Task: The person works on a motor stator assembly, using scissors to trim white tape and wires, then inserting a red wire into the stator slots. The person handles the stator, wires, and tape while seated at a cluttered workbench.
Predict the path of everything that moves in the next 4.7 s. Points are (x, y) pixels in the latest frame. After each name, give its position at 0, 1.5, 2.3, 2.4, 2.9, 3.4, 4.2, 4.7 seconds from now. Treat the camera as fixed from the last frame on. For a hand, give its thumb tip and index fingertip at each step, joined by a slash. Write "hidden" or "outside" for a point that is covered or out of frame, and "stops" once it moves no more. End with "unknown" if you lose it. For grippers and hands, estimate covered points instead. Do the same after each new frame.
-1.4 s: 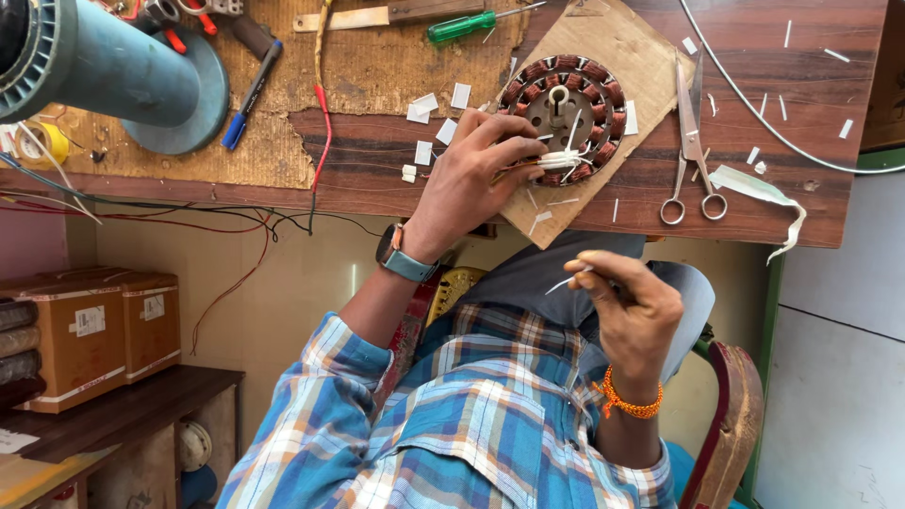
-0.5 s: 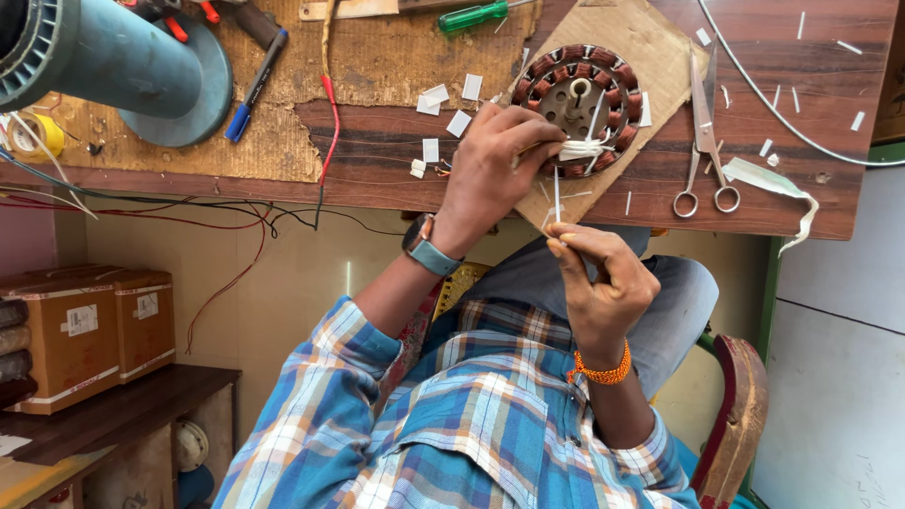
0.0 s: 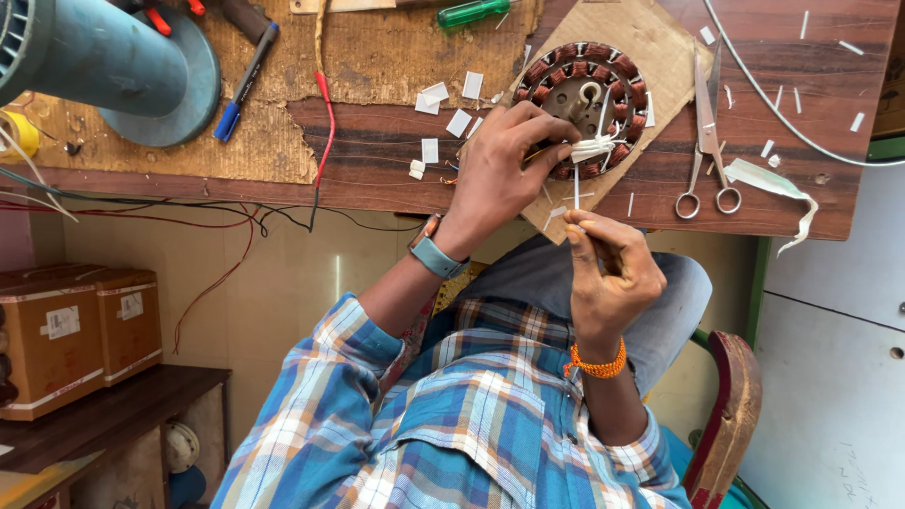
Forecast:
round copper-wound motor stator: (583, 110) (608, 118) (617, 114) (617, 114) (617, 114) (590, 132) (591, 129) (578, 121)
left hand: (568, 150)/(571, 134) (584, 196)/(592, 151) (564, 195)/(578, 189) (567, 202)/(581, 194) (548, 204)/(569, 192) (555, 204)/(567, 199) (543, 191)/(551, 184) (551, 185)/(565, 177)
right hand: (571, 225)/(589, 222) (585, 196)/(606, 193) (614, 207)/(621, 197) (639, 202)/(645, 193) (625, 222)/(638, 212) (663, 181)/(669, 167) (633, 160)/(634, 130) (612, 128)/(612, 98)

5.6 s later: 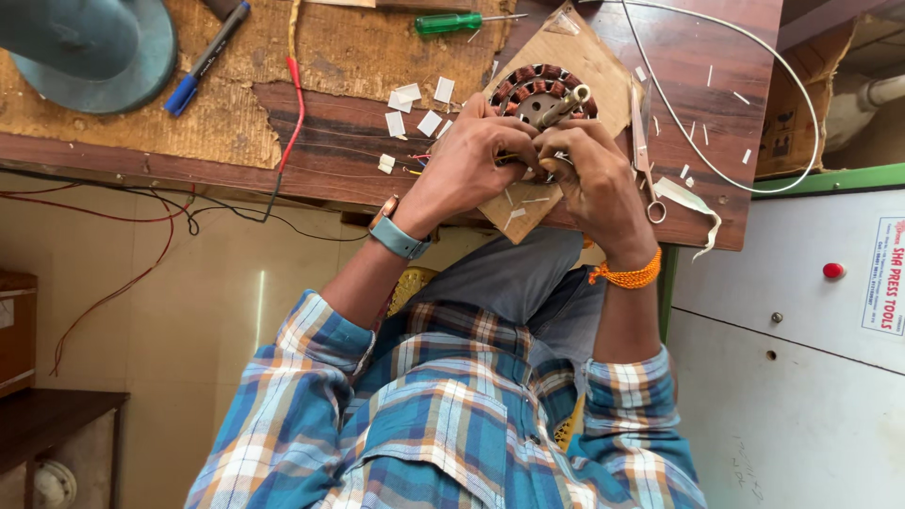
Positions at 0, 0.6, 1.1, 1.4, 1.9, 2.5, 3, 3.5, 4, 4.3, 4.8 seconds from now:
round copper-wound motor stator: (543, 122) (543, 127) (543, 129) (547, 132) (551, 127) (544, 106) (535, 81) (547, 83) (548, 106) (549, 122) (555, 122)
left hand: (523, 174)/(536, 169) (524, 179)/(526, 131) (524, 183)/(538, 127) (532, 189)/(542, 137) (537, 187)/(542, 142) (528, 164)/(533, 118) (527, 140)/(533, 100) (531, 137)/(538, 95) (530, 157)/(539, 118) (528, 179)/(539, 150) (534, 177)/(543, 143)
right hand: (546, 156)/(550, 145) (542, 173)/(600, 94) (529, 167)/(582, 103) (563, 172)/(608, 106) (576, 169)/(571, 152) outside outside (636, 52)/(642, 29) (559, 142)/(571, 118) (573, 156)/(582, 131) (560, 164)/(554, 157)

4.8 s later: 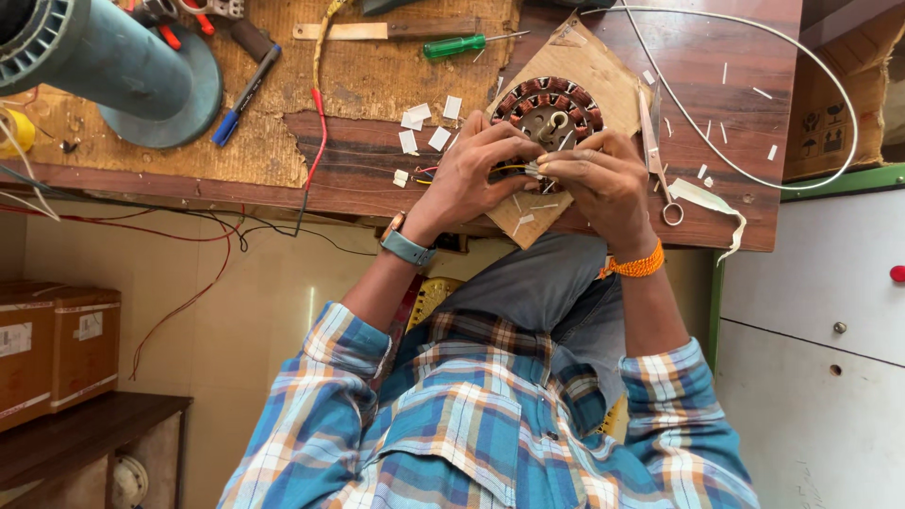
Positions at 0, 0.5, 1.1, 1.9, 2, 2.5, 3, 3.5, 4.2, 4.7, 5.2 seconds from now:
left hand: (532, 186)/(537, 152) (532, 190)/(531, 167) (532, 189)/(531, 171) (531, 190)/(532, 171) (529, 188)/(530, 170) (531, 176)/(529, 160) (527, 166)/(527, 150) (529, 172)/(526, 158) (530, 181)/(531, 167) (522, 173)/(524, 160) (521, 172)/(526, 166)
right hand: (555, 171)/(546, 164) (555, 164)/(556, 155) (564, 167)/(554, 155) (561, 181)/(547, 168) (557, 187)/(546, 167) (560, 156)/(560, 124) (543, 178)/(542, 165) (544, 174)/(550, 166) (577, 185)/(578, 173) (552, 188)/(564, 166) (558, 151)/(569, 156)

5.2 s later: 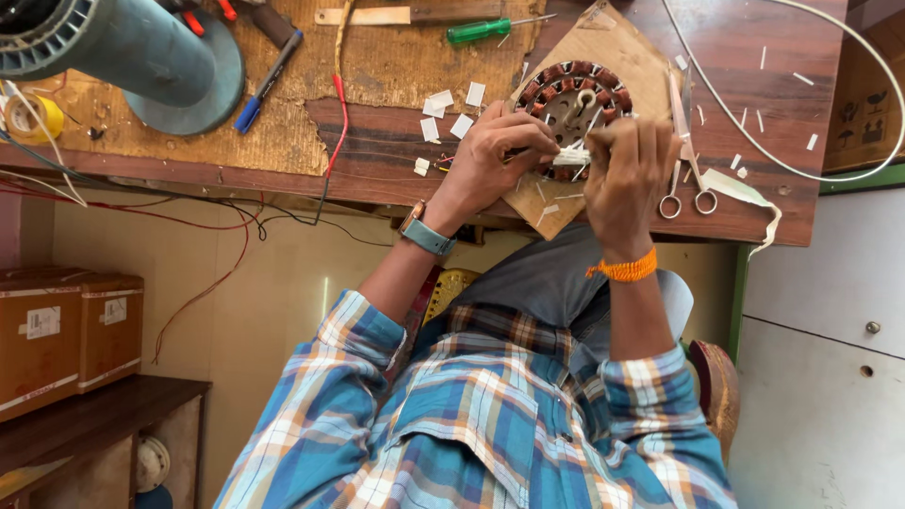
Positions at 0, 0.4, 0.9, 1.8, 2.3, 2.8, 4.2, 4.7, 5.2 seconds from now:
left hand: (545, 156)/(552, 149) (548, 158)/(563, 132) (575, 151)/(566, 135) (571, 154)/(566, 138) (571, 151)/(563, 144) outside outside unknown
right hand: (586, 134)/(597, 139) (573, 147)/(592, 127) (578, 127)/(593, 132) (576, 146)/(598, 129) (603, 119)/(597, 128) (616, 108)/(621, 87) (608, 132)/(610, 118) (614, 129)/(616, 121) (622, 141)/(626, 121)

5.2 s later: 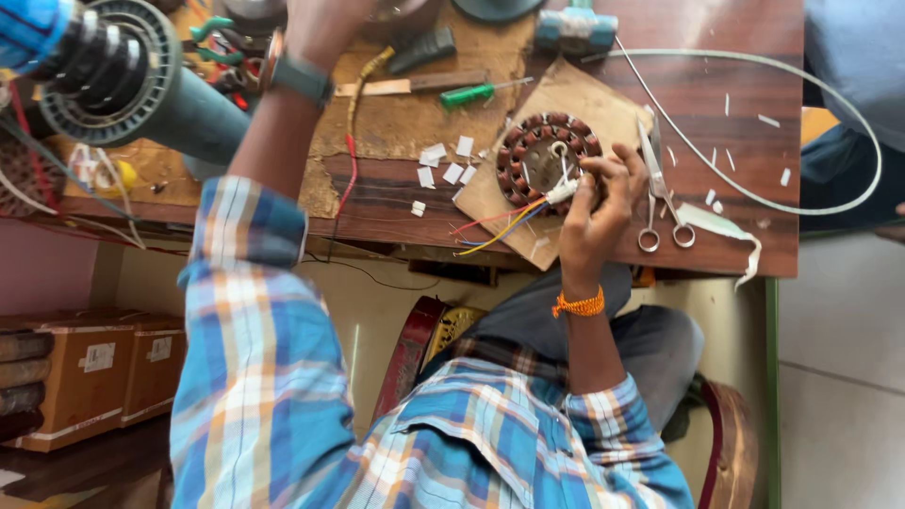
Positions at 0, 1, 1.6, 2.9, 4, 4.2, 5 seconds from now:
steel scissors: (658, 184) (658, 184) (658, 184) (658, 184) (658, 184) (655, 179) (558, 253)
long white tape strip: (720, 225) (720, 225) (720, 225) (720, 225) (687, 218) (713, 198) (713, 198)
right hand: (589, 181)/(589, 164) (587, 182)/(583, 171) (571, 188)/(564, 184) (520, 183)/(536, 184) (682, 210)/(702, 209) (645, 212)/(673, 169) (566, 279)/(548, 266)

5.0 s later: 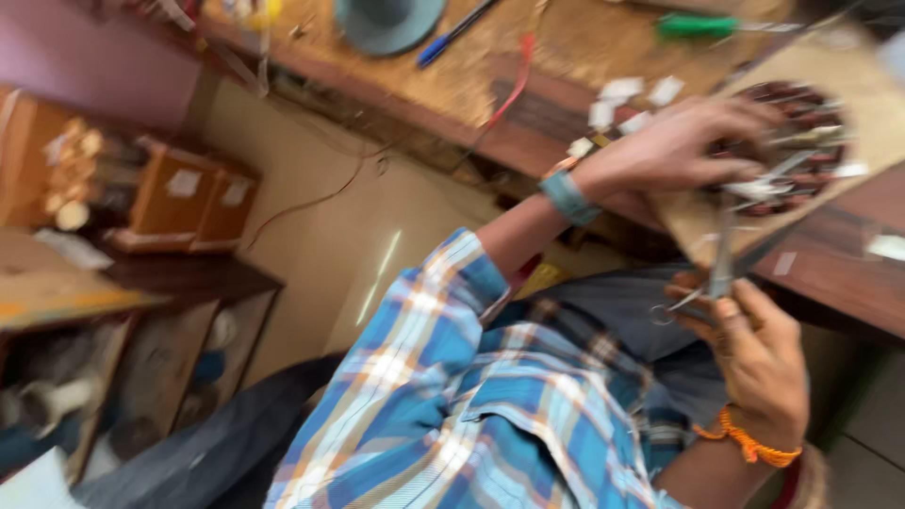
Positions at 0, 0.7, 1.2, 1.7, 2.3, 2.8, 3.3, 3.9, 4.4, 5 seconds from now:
round copper-wound motor stator: (775, 147) (799, 142) (803, 147) outside (786, 149) stops
steel scissors: (723, 262) (704, 256) (721, 252) (741, 271) (698, 261) (696, 262) (711, 264) outside stops
left hand: (750, 180)/(760, 160) (703, 186)/(711, 170) (685, 189)/(696, 175) outside (744, 191)/(760, 176) (702, 205)/(713, 195) (700, 204)/(705, 191) (736, 164)/(772, 103) (741, 174)/(788, 75) (522, 23)/outside
right hand: (721, 293)/(698, 269) (708, 276)/(684, 245) (712, 269)/(710, 227) (730, 287)/(733, 247) (693, 283)/(694, 241) (697, 279)/(695, 239) (710, 282)/(715, 240) (792, 169)/(903, 132) (761, 180)/outside (813, 178)/outside

